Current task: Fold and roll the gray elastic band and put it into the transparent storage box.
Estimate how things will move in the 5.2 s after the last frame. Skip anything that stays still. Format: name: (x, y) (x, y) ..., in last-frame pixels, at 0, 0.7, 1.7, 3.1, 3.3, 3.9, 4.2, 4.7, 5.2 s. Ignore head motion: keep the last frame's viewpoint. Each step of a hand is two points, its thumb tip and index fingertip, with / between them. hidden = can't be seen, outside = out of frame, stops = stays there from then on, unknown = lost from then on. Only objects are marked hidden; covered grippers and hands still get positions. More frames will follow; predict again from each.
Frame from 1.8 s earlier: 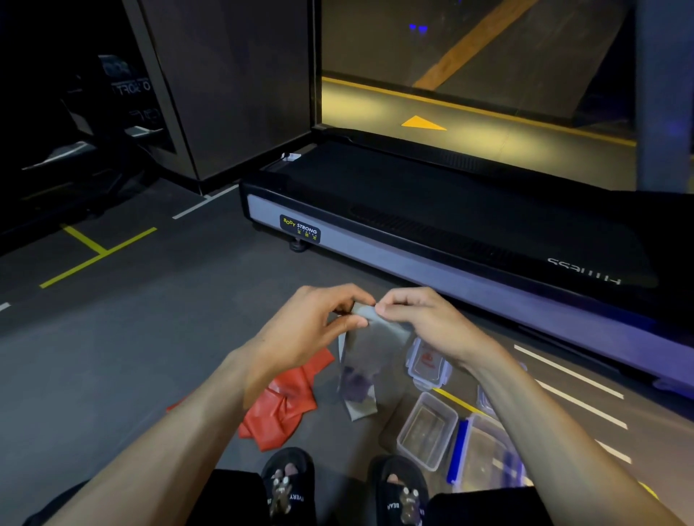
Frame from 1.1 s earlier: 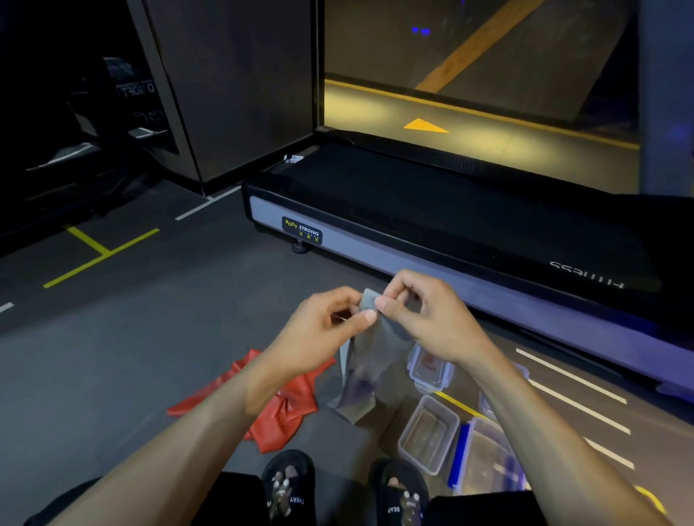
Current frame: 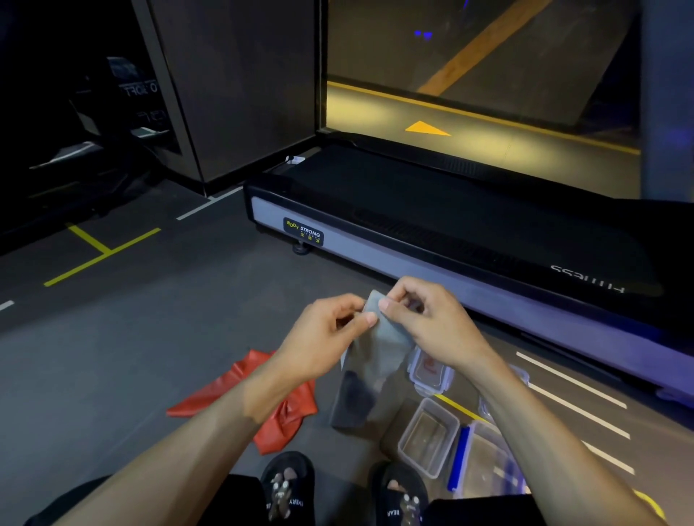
gray elastic band: (371, 356) (373, 358) (373, 357) (373, 348) (372, 349) (373, 343) (380, 335) (378, 346) (372, 348)
left hand: (374, 312)/(375, 321) (373, 308)/(385, 294) (369, 307)/(380, 297) (370, 292)/(374, 307) (370, 293)/(377, 300) (371, 297)/(378, 294) (375, 299)/(381, 314) (379, 299)/(370, 320) (371, 298)/(373, 315)
right hand: (379, 301)/(389, 315) (382, 297)/(399, 326) (382, 293)/(395, 322) (384, 284)/(392, 292) (383, 287)/(389, 301) (384, 271)/(381, 293) (397, 265)/(392, 284) (392, 283)/(382, 297) (376, 292)/(379, 292)

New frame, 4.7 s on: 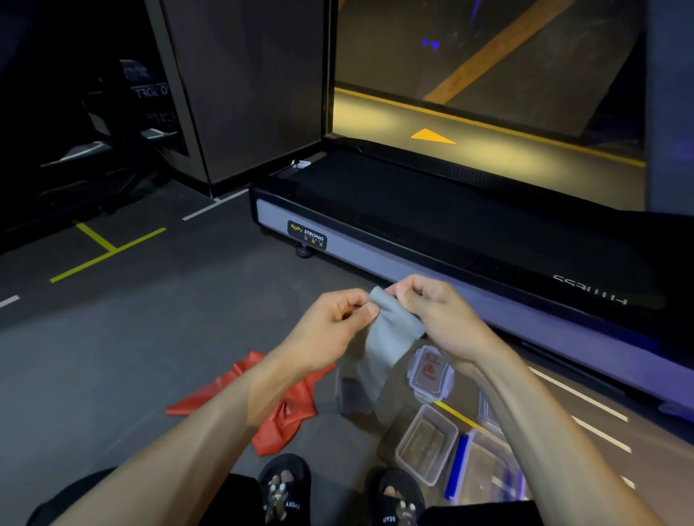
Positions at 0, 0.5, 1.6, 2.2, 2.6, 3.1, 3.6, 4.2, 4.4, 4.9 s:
gray elastic band: (378, 349) (372, 352) (380, 342) (376, 348) (379, 344) (374, 348) (374, 346) (375, 341) (377, 332) (379, 298)
left hand: (381, 303)/(371, 323) (372, 301)/(375, 319) (375, 311)/(379, 322) (372, 306)/(373, 330) (375, 306)/(371, 330) (371, 301)/(372, 317) (368, 300)/(370, 303) (373, 298)/(383, 287) (377, 301)/(380, 297) (368, 267)/(385, 268)
right hand: (394, 287)/(383, 301) (378, 296)/(381, 296) (391, 283)/(401, 285) (387, 288)/(386, 303) (390, 293)/(394, 291) (383, 296)/(379, 304) (392, 283)/(400, 315) (380, 291)/(383, 293) (379, 279)/(384, 276) (383, 217)/(384, 225)

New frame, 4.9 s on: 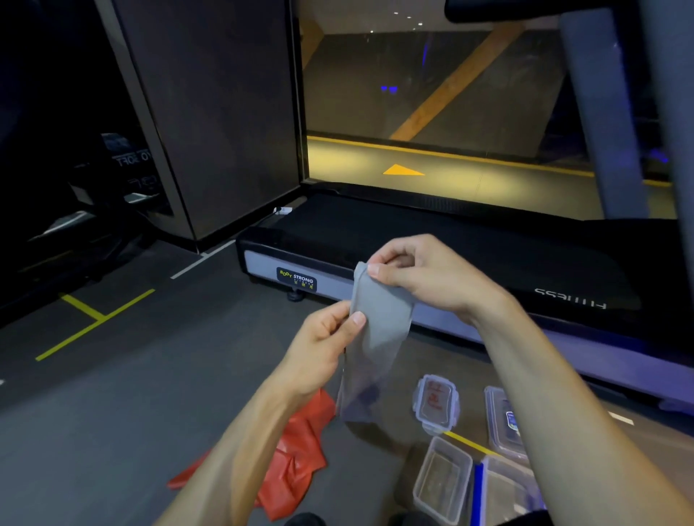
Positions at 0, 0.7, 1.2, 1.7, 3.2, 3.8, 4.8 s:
gray elastic band: (374, 341) (375, 367) (377, 378) (382, 379) (381, 386) (390, 368) (382, 379)
left hand: (361, 313)/(376, 311) (363, 334)/(377, 339) (368, 336)/(383, 345) (377, 335)/(378, 300) (375, 331)/(382, 320) (383, 336)/(391, 314) (371, 338)/(379, 326)
right hand: (368, 267)/(370, 273) (369, 300)/(370, 309) (377, 299)/(385, 331) (381, 299)/(377, 311) (377, 326)/(382, 327) (398, 299)/(392, 314) (372, 336)/(383, 332)

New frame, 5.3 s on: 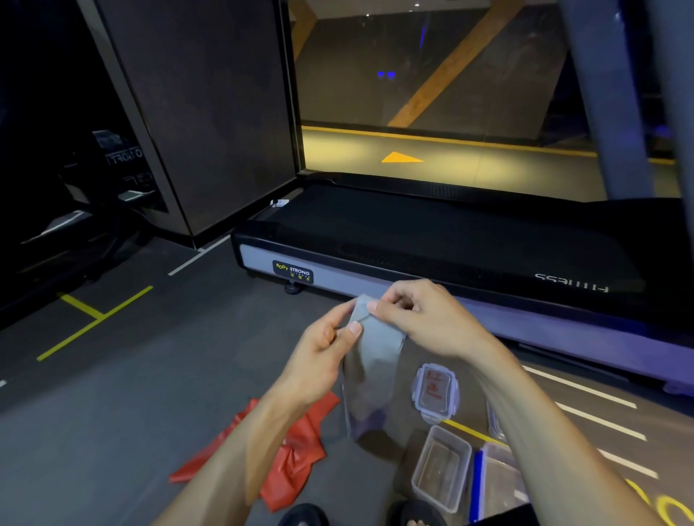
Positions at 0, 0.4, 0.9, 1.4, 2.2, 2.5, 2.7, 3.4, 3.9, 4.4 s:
gray elastic band: (371, 367) (371, 368) (367, 366) (366, 351) (359, 372) (363, 368) (364, 366) (355, 374) (360, 367) (361, 374)
left hand: (361, 323)/(368, 303) (360, 320)/(368, 309) (358, 318)/(364, 309) (349, 307)/(364, 323) (348, 311)/(355, 298) (350, 307)/(356, 295) (354, 312)/(360, 297) (344, 308)/(349, 299) (351, 313)/(359, 301) (349, 315)/(357, 291)
right hand: (367, 303)/(384, 320) (372, 295)/(393, 331) (363, 304)/(371, 304) (369, 276)/(378, 295) (361, 291)/(368, 322) (360, 293)/(373, 308) (363, 290)/(377, 307) (355, 307)/(366, 319) (361, 291)/(373, 313) (364, 288)/(402, 322)

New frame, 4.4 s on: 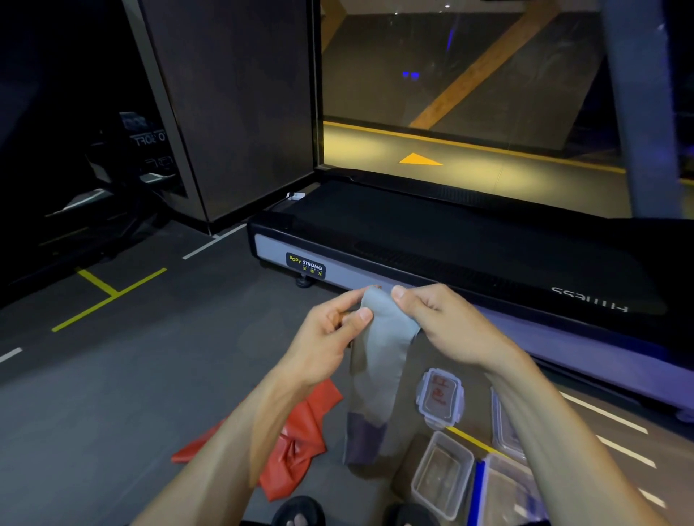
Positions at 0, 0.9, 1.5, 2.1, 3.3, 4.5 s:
gray elastic band: (377, 372) (381, 367) (371, 381) (382, 378) (375, 386) (381, 385)
left hand: (369, 311)/(378, 288) (371, 310)/(378, 284) (365, 310)/(372, 301) (369, 316)/(382, 293) (369, 321)/(382, 302) (372, 325)/(384, 302)
right hand: (388, 286)/(423, 323) (397, 276)/(404, 309) (374, 312)/(384, 317) (386, 285)/(406, 319) (385, 308)/(392, 303) (396, 304)/(399, 300)

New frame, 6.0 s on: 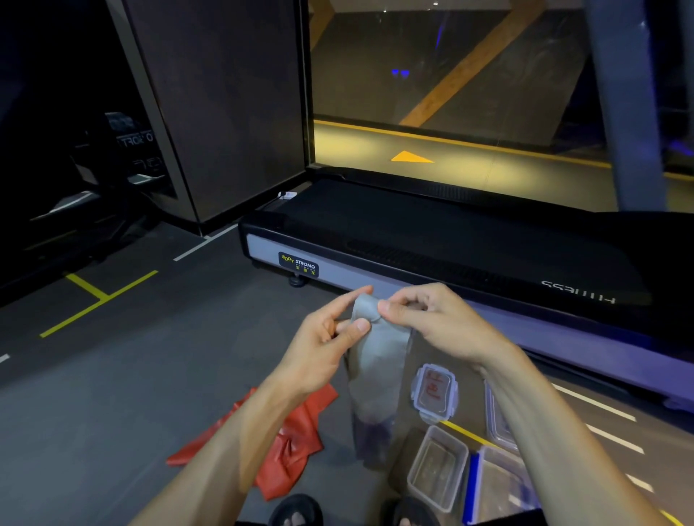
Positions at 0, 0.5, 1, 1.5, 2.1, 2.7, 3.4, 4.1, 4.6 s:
gray elastic band: (375, 380) (364, 394) (392, 369) (377, 363) (382, 377) (374, 379) (371, 386) (383, 382) (381, 383)
left hand: (369, 321)/(368, 289) (364, 323)/(373, 313) (368, 329)/(376, 318) (366, 320)/(379, 320) (371, 326)/(380, 331) (364, 321)/(373, 330) (363, 326)/(367, 312) (371, 329)/(381, 313) (369, 325)/(376, 307)
right hand: (375, 302)/(378, 319) (373, 316)/(380, 314) (385, 306)/(391, 291) (381, 293)/(387, 284) (387, 290)/(391, 286) (387, 284)/(391, 318) (369, 313)/(380, 326) (388, 292)/(418, 322) (392, 292)/(400, 336)

